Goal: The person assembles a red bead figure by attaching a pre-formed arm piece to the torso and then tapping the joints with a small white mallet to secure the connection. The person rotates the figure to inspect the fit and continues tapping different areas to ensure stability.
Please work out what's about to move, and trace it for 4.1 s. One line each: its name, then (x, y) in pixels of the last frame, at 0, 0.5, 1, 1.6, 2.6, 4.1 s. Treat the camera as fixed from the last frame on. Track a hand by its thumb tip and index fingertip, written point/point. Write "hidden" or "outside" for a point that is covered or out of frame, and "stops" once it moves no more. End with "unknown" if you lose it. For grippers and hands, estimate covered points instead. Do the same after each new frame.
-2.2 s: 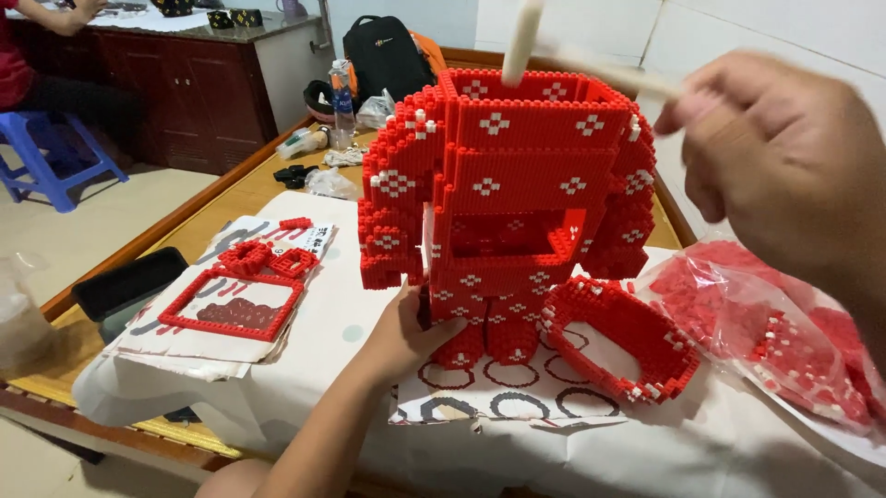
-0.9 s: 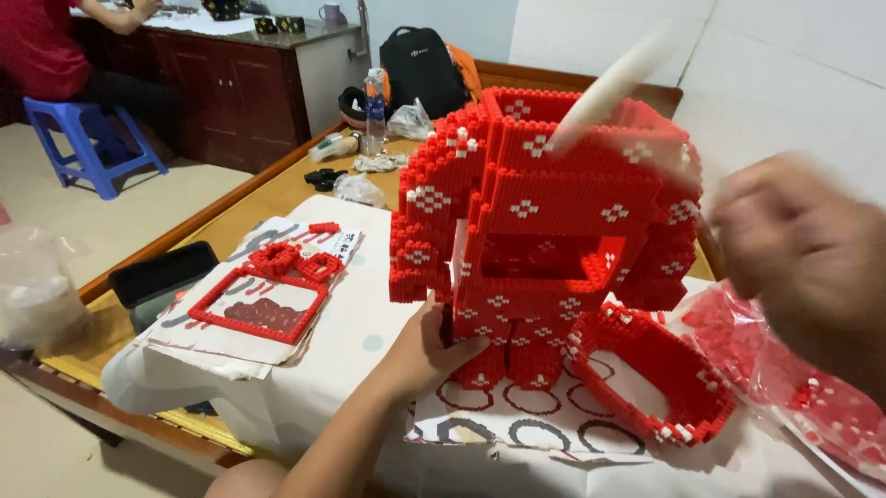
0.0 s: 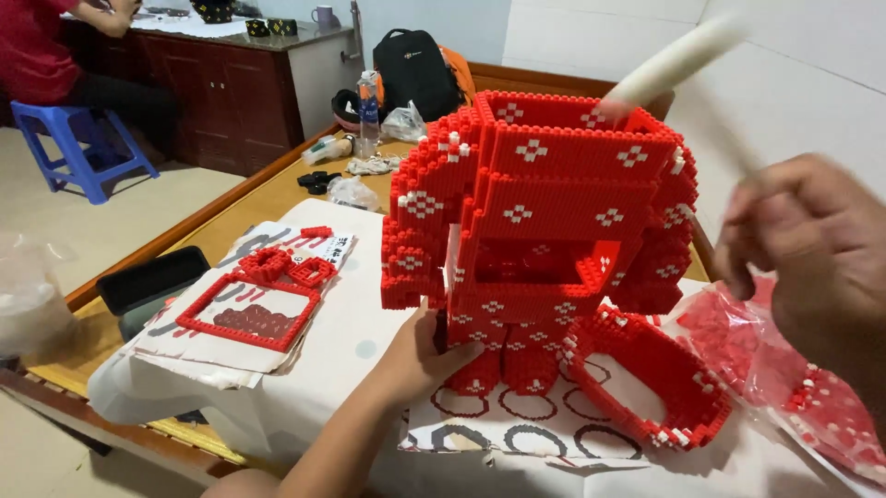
small white mallet: (703, 111) (697, 178) (704, 204) (786, 185) (639, 350) (655, 292)
right hand: (759, 201)/(730, 227) (793, 228)/(768, 239) (807, 237)/(772, 248) (838, 224)/(809, 224) (720, 318)/(705, 309) (736, 334)/(725, 317)

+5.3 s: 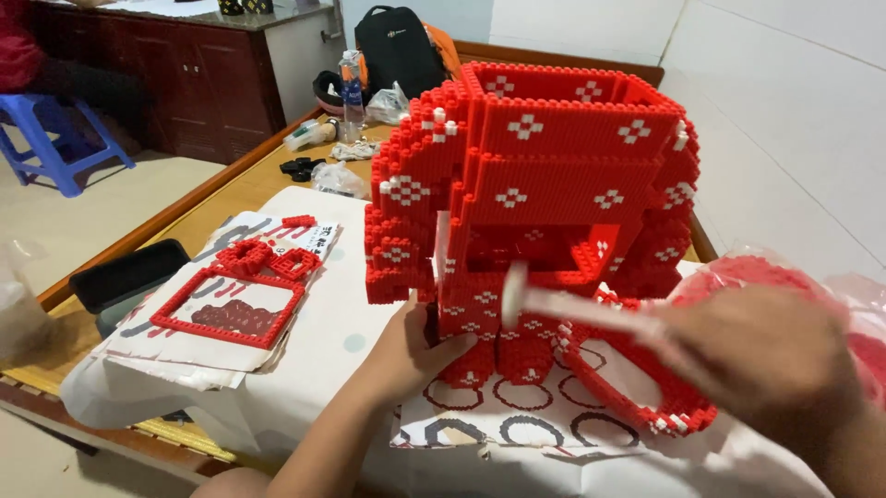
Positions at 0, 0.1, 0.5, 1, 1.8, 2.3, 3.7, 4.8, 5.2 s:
small white mallet: (574, 308) (576, 294) (571, 311) (591, 297) (639, 407) (586, 303) (640, 409) (561, 269) (569, 275)
left hand: (464, 345)/(462, 320) (462, 344)/(465, 320) (465, 345)/(463, 325) (465, 345)/(461, 319) (466, 346)/(467, 325) (466, 344)/(466, 324) (479, 362)/(464, 350) (477, 368)/(466, 356) (454, 329)/(454, 296)
right hand: (655, 333)/(659, 314) (670, 317)/(666, 301) (667, 310)/(661, 291) (665, 349)/(653, 341) (717, 473)/(687, 467) (659, 363)/(646, 367) outside (581, 296)/(590, 302) (623, 313)/(605, 344)

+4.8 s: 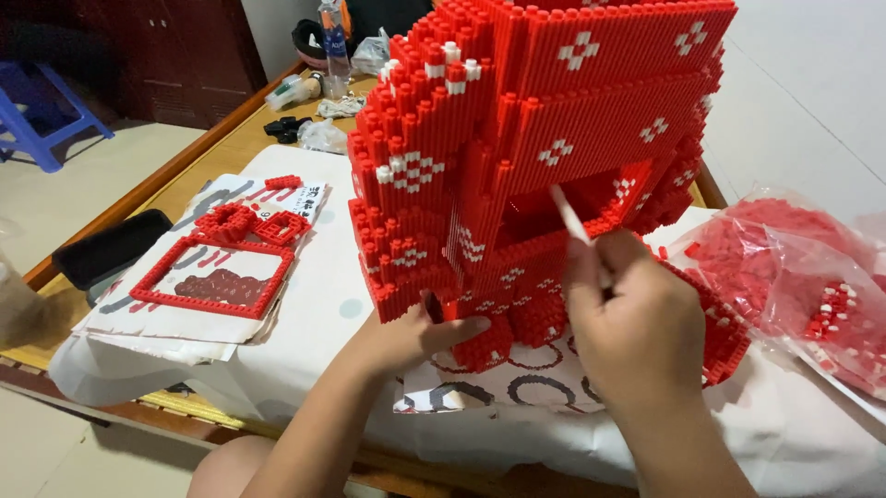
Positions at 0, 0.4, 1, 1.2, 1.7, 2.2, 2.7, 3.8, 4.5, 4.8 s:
small white mallet: (570, 219) (580, 225) (513, 212) (508, 206) (532, 235) (578, 251) (608, 288) (609, 250) (550, 247) (554, 230)
red bead figure with white flowers: (537, 180) (525, 162) (527, 160) (530, 159) (538, 163) (545, 165) (533, 170) stops
left hand: (477, 330)/(466, 317) (452, 290)/(451, 254) (449, 287)/(446, 247) (450, 288)/(447, 251) (450, 296)/(447, 252) (453, 295)/(449, 250) (453, 294)/(447, 249) (456, 301)/(455, 285) stops
right hand: (593, 248)/(603, 255) (642, 265)/(620, 301) (575, 257)/(550, 290) (569, 252)/(542, 283) (621, 281)/(584, 320) (689, 275)/(655, 316) (713, 308)/(692, 370) (729, 249)/(698, 340) (666, 197)/(658, 271) (675, 199)/(667, 282)

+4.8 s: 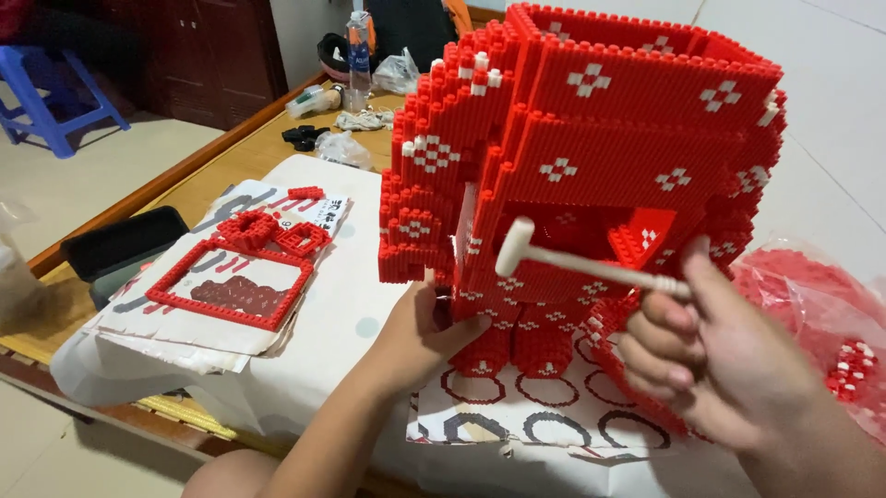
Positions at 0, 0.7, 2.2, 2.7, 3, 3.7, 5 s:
small white mallet: (581, 264) (642, 285) (632, 251) (611, 275) (616, 268) (558, 247) (731, 362)
red bead figure with white flowers: (570, 205) (563, 207) (558, 208) (566, 205) (564, 204) (567, 208) (540, 213)
right hand: (703, 244)/(695, 326) (699, 354)/(684, 417) (705, 309)/(670, 373) (687, 334)/(653, 403) (691, 306)/(669, 378) (610, 290)/(589, 347) (786, 410)/(767, 424)

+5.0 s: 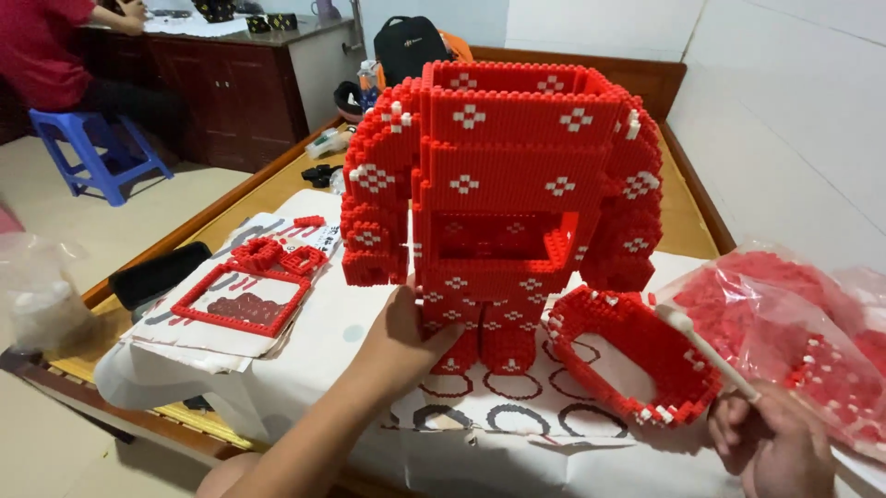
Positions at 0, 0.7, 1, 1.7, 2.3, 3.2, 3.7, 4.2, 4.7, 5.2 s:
small white mallet: (706, 351) (693, 349) (694, 349) (697, 347) (804, 461) hidden hidden hidden hidden hidden
red bead figure with white flowers: (500, 214) (530, 214) (534, 215) (536, 219) (549, 222) (536, 221) (536, 220) (500, 222) stops
red bead oval bowl-shaped piece: (633, 354) (633, 354) (633, 354) (633, 354) (633, 354) (633, 354) (729, 394) (850, 308) outside (532, 17)
left hand: (452, 328)/(437, 304) (549, 186)/(580, 87) (552, 190)/(595, 87) (554, 198)/(609, 98) (448, 185)/(446, 67) (448, 201)/(449, 76) (452, 200)/(451, 68) (484, 173)/outside (429, 40)/outside (398, 89)/(419, 38)
right hand: (761, 397)/(741, 411) (751, 392)/(724, 415) (752, 394)/(725, 413) (756, 392)/(725, 415) outside (665, 461)/(696, 389) outside/(781, 456) outside (686, 110)/(694, 52) (663, 140)/(648, 93)

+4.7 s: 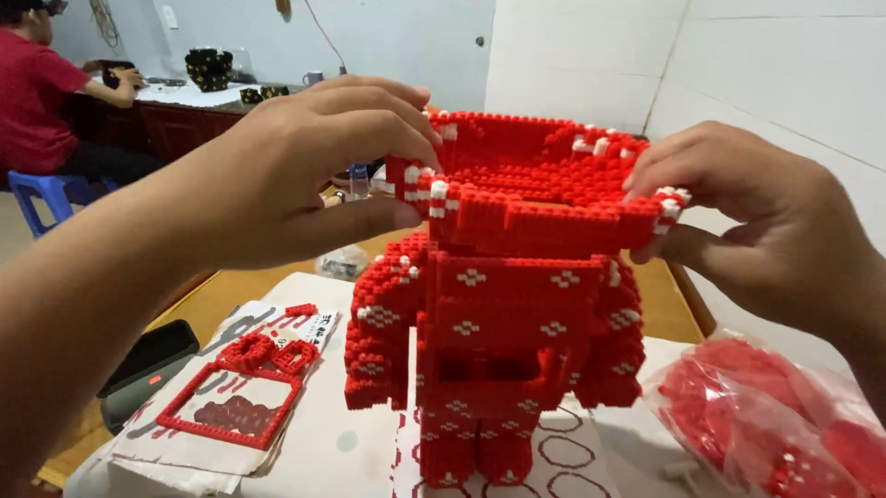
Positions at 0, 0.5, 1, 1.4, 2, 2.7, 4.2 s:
red bead oval bowl-shaped piece: (537, 183) (524, 207) (526, 204) (518, 206) (516, 215) (521, 206) (523, 204)
left hand: (415, 222)/(421, 177) (388, 245)/(406, 206) (389, 199)/(416, 138) (399, 210)/(423, 143) (387, 210)/(416, 148) (387, 200)/(416, 138) (350, 286)/(410, 202)
right hand: (641, 256)/(642, 212) (626, 268)/(608, 231) (627, 188)/(587, 139) (632, 198)/(584, 139) (637, 205)/(584, 146) (635, 200)/(583, 150) (660, 252)/(596, 205)

